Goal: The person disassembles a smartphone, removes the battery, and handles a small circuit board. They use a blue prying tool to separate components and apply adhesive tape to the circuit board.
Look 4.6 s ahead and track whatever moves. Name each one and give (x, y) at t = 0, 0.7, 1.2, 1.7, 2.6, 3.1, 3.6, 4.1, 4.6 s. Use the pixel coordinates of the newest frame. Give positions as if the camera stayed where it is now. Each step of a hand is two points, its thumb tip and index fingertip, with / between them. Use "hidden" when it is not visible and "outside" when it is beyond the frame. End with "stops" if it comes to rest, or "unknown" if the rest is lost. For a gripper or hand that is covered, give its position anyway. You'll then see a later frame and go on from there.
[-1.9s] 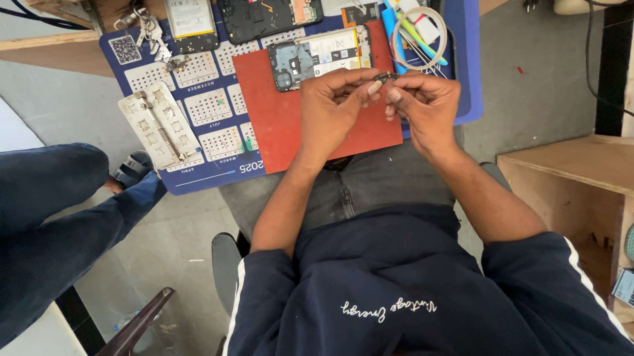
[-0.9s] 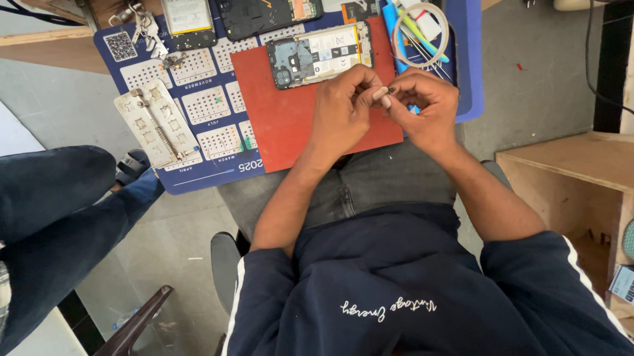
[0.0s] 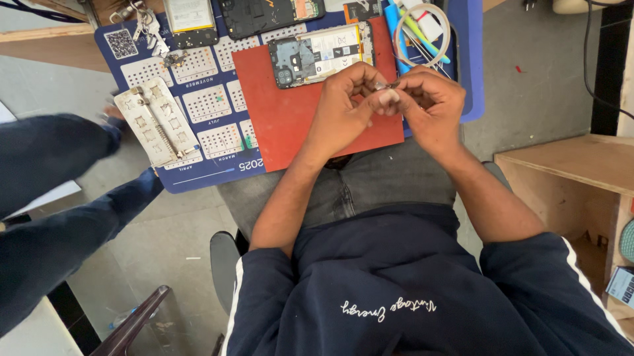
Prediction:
left hand: (385, 88)/(381, 91) (386, 87)/(386, 89) (388, 88)/(383, 73) (384, 83)/(376, 86) (384, 97)/(386, 86) (377, 86)/(378, 82) (380, 80)/(380, 79) (385, 85)/(383, 85) (376, 79)/(372, 77)
right hand: (393, 90)/(394, 88) (393, 91)/(394, 82) (397, 87)/(399, 84) (391, 91)/(391, 88) (393, 92)/(399, 91) (393, 88)/(397, 85) (393, 85)/(398, 83) (394, 85)/(398, 84) (387, 95)/(398, 50)

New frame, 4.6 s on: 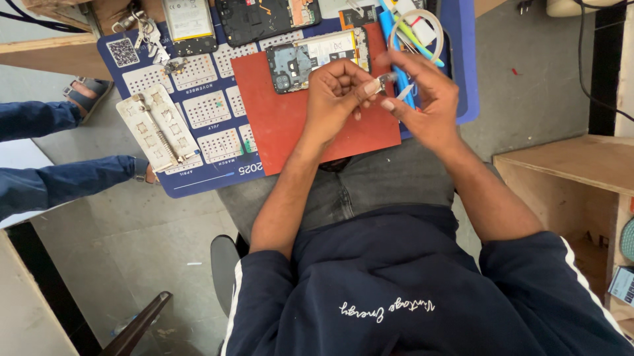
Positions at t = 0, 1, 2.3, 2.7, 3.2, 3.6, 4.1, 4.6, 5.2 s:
white tape strip: (404, 92) (411, 93) (419, 88) (417, 90) (410, 97) (413, 95) (405, 79) (417, 94) (407, 98)
left hand: (373, 82)/(370, 81) (377, 82)/(376, 80) (383, 85)/(385, 80) (384, 90)/(387, 74) (385, 84)/(380, 84) (383, 80)/(383, 87) (375, 79)/(374, 86) (386, 89)/(385, 85) (381, 83)/(378, 83)
right hand: (384, 98)/(394, 54) (392, 85)/(394, 82) (398, 82)/(403, 80) (397, 83)/(403, 82) (393, 88)/(399, 86) (395, 87)/(402, 85) (403, 73)/(402, 73) (388, 101)/(394, 69) (390, 97)/(393, 93)

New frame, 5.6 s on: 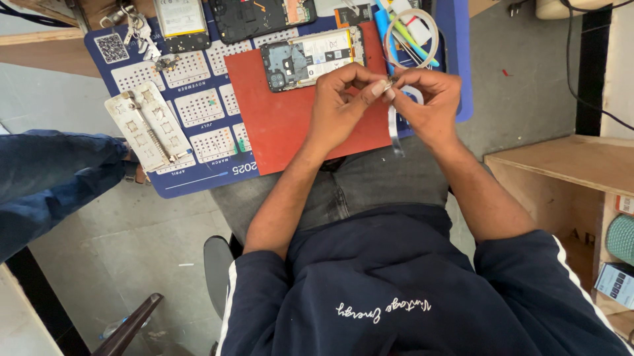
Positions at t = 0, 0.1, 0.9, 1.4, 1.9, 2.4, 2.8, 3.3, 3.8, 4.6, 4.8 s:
white tape strip: (396, 107) (403, 99) (409, 92) (409, 96) (403, 83) (404, 89) (411, 84) (407, 87) (406, 86) (411, 90) (413, 88)
left hand: (381, 86)/(382, 83) (380, 89)/(380, 84) (378, 86)/(377, 86) (372, 77)/(371, 86) (379, 85)/(375, 90) (380, 101)/(377, 93) (379, 91)/(376, 90) (378, 83)/(371, 92) (377, 79)/(374, 92) (380, 82)/(377, 90) (380, 84)/(376, 81)
right hand: (387, 91)/(392, 88) (387, 88)/(393, 83) (387, 87)/(387, 86) (380, 97)/(380, 91) (383, 97)/(386, 76) (384, 92)/(384, 80) (386, 86)/(390, 83) (381, 92)/(382, 86) (384, 91)/(385, 86) (386, 92)/(388, 85) (388, 87)/(391, 84)

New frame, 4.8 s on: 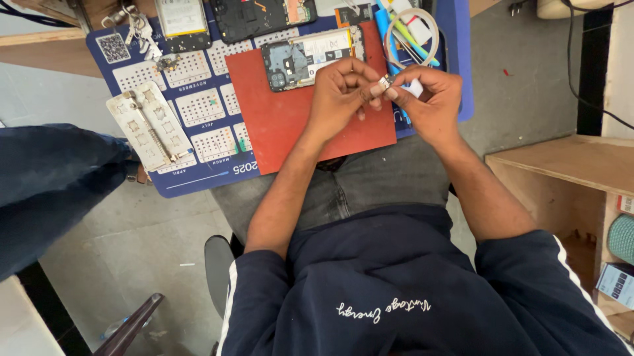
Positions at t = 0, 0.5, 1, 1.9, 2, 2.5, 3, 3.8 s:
small circuit board: (385, 82) (386, 78) (381, 72) (378, 71) (380, 71) (396, 88) (383, 89) (392, 86)
white tape strip: (414, 88) (420, 82) (420, 78) (405, 78) (395, 62) hidden hidden hidden
left hand: (381, 84)/(377, 81) (380, 82)/(378, 81) (371, 71)/(370, 69) (374, 70)/(375, 63) (374, 71)/(374, 64) (386, 90)/(388, 80) (378, 81)/(377, 86) (389, 83)/(384, 84)
right hand: (389, 87)/(393, 84) (388, 84)/(390, 83) (390, 83)/(395, 84) (386, 81)/(391, 65) (390, 82)/(403, 45) (387, 94)/(393, 90) (382, 97)/(383, 88) (389, 94)/(394, 84)

